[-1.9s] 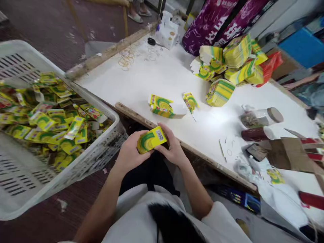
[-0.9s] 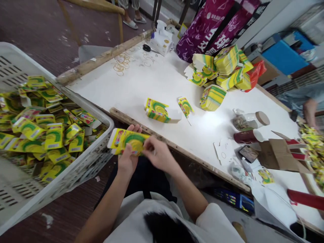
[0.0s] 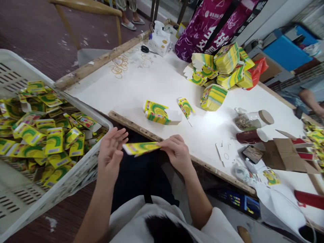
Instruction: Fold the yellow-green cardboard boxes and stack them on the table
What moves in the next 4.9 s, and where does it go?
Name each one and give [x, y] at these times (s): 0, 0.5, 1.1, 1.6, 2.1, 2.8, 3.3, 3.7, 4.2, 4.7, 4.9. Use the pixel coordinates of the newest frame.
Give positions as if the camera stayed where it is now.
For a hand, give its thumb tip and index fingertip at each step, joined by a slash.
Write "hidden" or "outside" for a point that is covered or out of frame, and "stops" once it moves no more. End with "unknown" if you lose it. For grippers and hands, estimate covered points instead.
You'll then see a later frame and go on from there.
yellow-green cardboard box: [142, 148] [141, 172] [155, 159] [151, 152] [149, 153] [38, 138] stops
yellow-green cardboard box: hidden hidden hidden hidden hidden [156, 110] [158, 108] [121, 149] [134, 149] [137, 146] [134, 149]
left hand: [124, 150]/[123, 130] [115, 189]/[135, 153] [153, 167]/[154, 148] [147, 161]/[146, 145] [147, 162]/[143, 146] [129, 144]/[124, 136] [139, 149]/[139, 143] [109, 147]/[127, 140] [130, 148]/[137, 140] [133, 150]/[134, 145] [126, 145]/[126, 142]
right hand: [159, 147]/[153, 148] [169, 159]/[158, 165] [150, 154]/[151, 137] [157, 154]/[149, 140] [152, 162]/[154, 140] [165, 117]/[168, 112] [166, 115]/[169, 112] [135, 160]/[137, 156] [144, 155]/[144, 148] [147, 151]/[147, 152] [144, 154]/[143, 153]

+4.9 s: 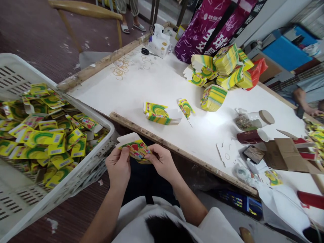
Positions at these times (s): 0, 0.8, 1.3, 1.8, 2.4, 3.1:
yellow-green cardboard box: [135, 148] [155, 162] [150, 149] [150, 157] [45, 139] [36, 139]
yellow-green cardboard box: hidden hidden hidden hidden [156, 110] [126, 146]
left hand: [127, 145]/[127, 142] [156, 166]/[152, 147] [146, 157]/[144, 142] [149, 163]/[148, 147] [95, 143]/[105, 138] [125, 150]/[129, 136]
right hand: [146, 153]/[144, 152] [152, 155]/[146, 143] [158, 151]/[151, 138] [153, 165]/[153, 142] [166, 116]/[168, 112] [146, 148]/[148, 145]

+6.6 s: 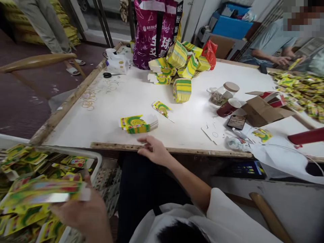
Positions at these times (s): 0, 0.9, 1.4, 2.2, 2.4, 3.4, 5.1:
yellow-green cardboard box: [46, 191] [31, 198] [31, 198] [31, 198] [31, 198] [31, 198] hidden
yellow-green cardboard box: [134, 122] [118, 140] [104, 175] [127, 171] [127, 173] [129, 173] hidden
yellow-green cardboard box: hidden hidden hidden hidden hidden [134, 122] [107, 172]
left hand: [80, 189]/[74, 174] [113, 174]/[114, 159] [99, 184]/[107, 170] [139, 173]/[118, 159] [138, 174]/[121, 161] [137, 179]/[127, 167] [100, 177]/[116, 166]
right hand: [138, 151]/[138, 140] [135, 145]/[134, 140] [120, 180]/[122, 172] [129, 166]/[127, 150] [126, 173]/[118, 165] [138, 176]/[131, 171] [121, 181]/[124, 171]

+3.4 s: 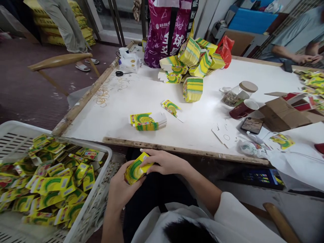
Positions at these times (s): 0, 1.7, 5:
yellow-green cardboard box: [143, 119] [118, 165] hidden
left hand: [144, 175]/[136, 162] [111, 169]/[125, 160] unknown
right hand: [146, 172]/[139, 166] [130, 175]/[132, 166] [151, 122]/[152, 119]

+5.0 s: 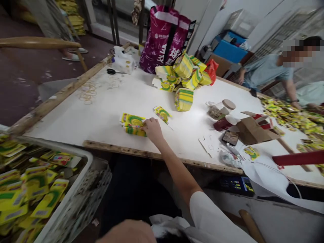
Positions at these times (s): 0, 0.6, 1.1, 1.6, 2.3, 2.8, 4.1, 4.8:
yellow-green cardboard box: [134, 121] [134, 120] [123, 128] [86, 186] [116, 175] [126, 178] [128, 173] [125, 171]
right hand: [142, 128]/[143, 125] [142, 128]/[143, 123] [136, 137]/[139, 133] [102, 214]/[113, 184] [133, 169]/[126, 177] [135, 175]/[122, 152] [132, 172]/[119, 158] [133, 177]/[123, 166]

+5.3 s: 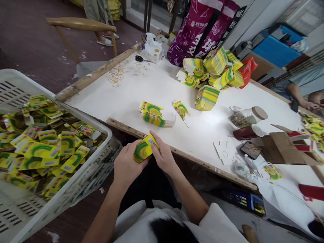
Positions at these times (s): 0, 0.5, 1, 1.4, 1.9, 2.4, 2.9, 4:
yellow-green cardboard box: [145, 148] [36, 149] [34, 147] stops
yellow-green cardboard box: hidden [152, 109] [152, 110] [113, 156] [136, 142] [142, 156] [139, 155] [63, 160]
left hand: [149, 154]/[142, 142] [112, 145]/[113, 140] [134, 148]/[134, 142] [97, 155]/[116, 149] [106, 148]/[114, 137] [147, 159]/[137, 142] [143, 158]/[136, 141] [116, 145]/[112, 140]
right hand: [152, 144]/[149, 131] [159, 116]/[162, 113] [158, 118]/[160, 114] [122, 178]/[129, 164] [150, 143]/[147, 143] [147, 149]/[149, 132] [144, 154]/[134, 141] [159, 117]/[161, 116]

